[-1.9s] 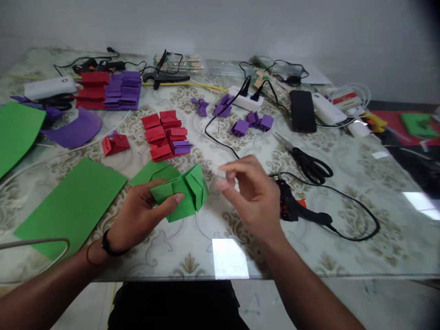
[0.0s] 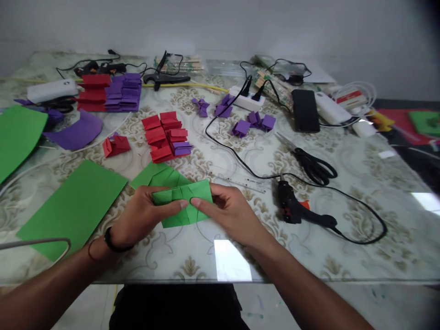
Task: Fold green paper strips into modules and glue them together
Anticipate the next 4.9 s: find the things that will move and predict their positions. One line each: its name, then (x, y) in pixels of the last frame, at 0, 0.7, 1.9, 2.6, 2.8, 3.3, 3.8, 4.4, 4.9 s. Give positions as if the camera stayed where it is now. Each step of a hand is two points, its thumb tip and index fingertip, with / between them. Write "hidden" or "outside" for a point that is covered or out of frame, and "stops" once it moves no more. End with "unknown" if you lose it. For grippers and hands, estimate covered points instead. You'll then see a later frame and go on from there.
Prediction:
green folded paper module: (183, 203) (190, 214) (187, 202) (186, 211) (185, 211) (186, 213) (186, 212) (187, 210) (186, 214)
right hand: (188, 201)/(187, 201) (190, 209)/(199, 214) (200, 199)/(195, 186) (198, 197)/(193, 191) (198, 210)/(191, 193) (199, 216)/(194, 200) (193, 213)/(189, 198) (200, 199)/(192, 192) (199, 195)/(191, 188)

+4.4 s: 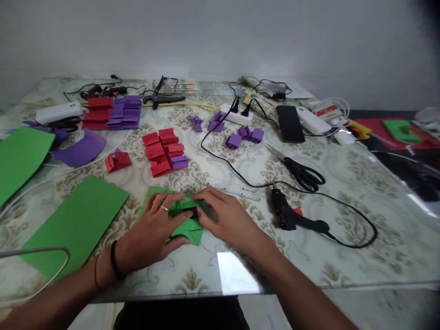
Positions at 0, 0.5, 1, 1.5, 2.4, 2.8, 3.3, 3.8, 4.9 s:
green folded paper module: (187, 221) (186, 226) (184, 228) (184, 226) (182, 219) (184, 216) (184, 208) (184, 206) (176, 204)
left hand: (186, 235)/(192, 214) (185, 245)/(190, 224) (189, 254)/(183, 225) (181, 250)/(184, 227) (180, 242)/(184, 215) (174, 228)/(180, 227) (177, 224)/(184, 230) (182, 224)/(185, 222) (178, 215)/(180, 221)
right hand: (199, 209)/(191, 203) (197, 206)/(191, 199) (199, 204)/(193, 201) (197, 212)/(188, 216) (195, 215)/(185, 212) (198, 206)/(189, 201) (194, 206)/(192, 193) (201, 207)/(191, 191) (185, 218)/(185, 217)

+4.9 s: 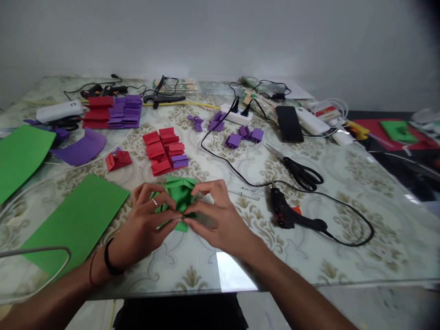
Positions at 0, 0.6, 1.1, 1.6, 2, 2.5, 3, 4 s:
green folded paper module: (177, 203) (178, 204) (185, 205) (180, 212) (176, 213) (177, 221) (179, 222) (175, 220)
left hand: (179, 213)/(181, 219) (178, 214)/(180, 220) (176, 217)/(185, 223) (170, 208)/(172, 213) (165, 202)/(169, 194) (165, 205)/(173, 202) (165, 205)/(174, 204) (166, 206)/(176, 201)
right hand: (185, 216)/(185, 215) (210, 197)/(207, 203) (195, 205)/(193, 182) (198, 206)/(188, 194) (193, 204)/(187, 197) (193, 205)/(189, 207) (198, 209)/(187, 207) (188, 213)/(182, 205)

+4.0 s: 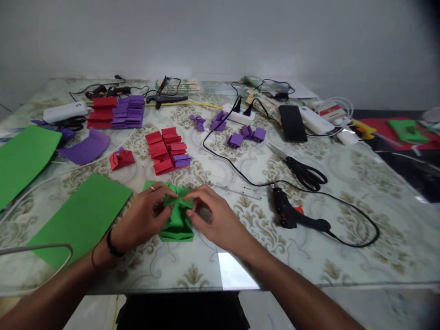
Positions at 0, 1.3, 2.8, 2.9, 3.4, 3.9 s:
left hand: (168, 204)/(178, 199) (174, 212)/(178, 193) (169, 232)/(182, 206) (168, 233)/(179, 205) (160, 228)/(175, 203) (172, 238)/(175, 208)
right hand: (190, 211)/(184, 203) (192, 215)/(189, 205) (185, 237)/(181, 211) (186, 239)/(181, 211) (193, 236)/(185, 211) (188, 238)/(179, 210)

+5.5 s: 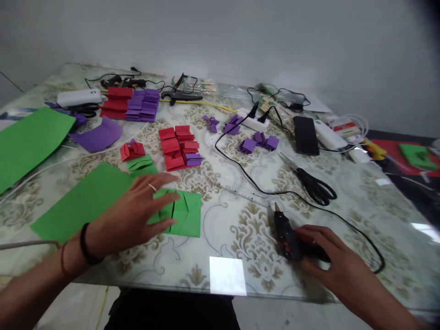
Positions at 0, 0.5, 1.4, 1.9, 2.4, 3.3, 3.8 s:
green folded paper module: (177, 213) (191, 223) (195, 228) (195, 227) (194, 227) stops
black hot glue gun: (292, 240) (259, 222) (224, 210) (223, 209) (225, 209) (232, 210) (232, 210)
left hand: (171, 212)/(178, 198) (181, 230)/(189, 214) (181, 231)/(186, 213) stops
right hand: (302, 249)/(294, 234) (241, 220)/(245, 226) (209, 209)/(221, 214) (210, 210)/(224, 214) (214, 210)/(226, 215) (215, 208)/(227, 216) (222, 212)/(235, 216)

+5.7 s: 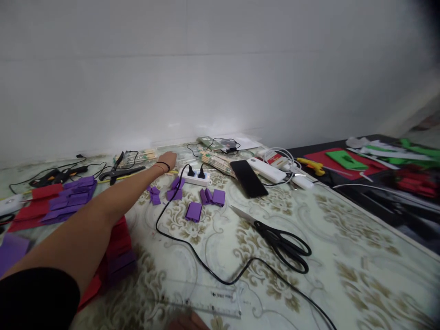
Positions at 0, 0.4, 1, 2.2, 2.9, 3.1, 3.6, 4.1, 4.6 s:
long translucent glue stick: hidden hidden (129, 115) hidden (172, 264) (148, 264) outside outside outside

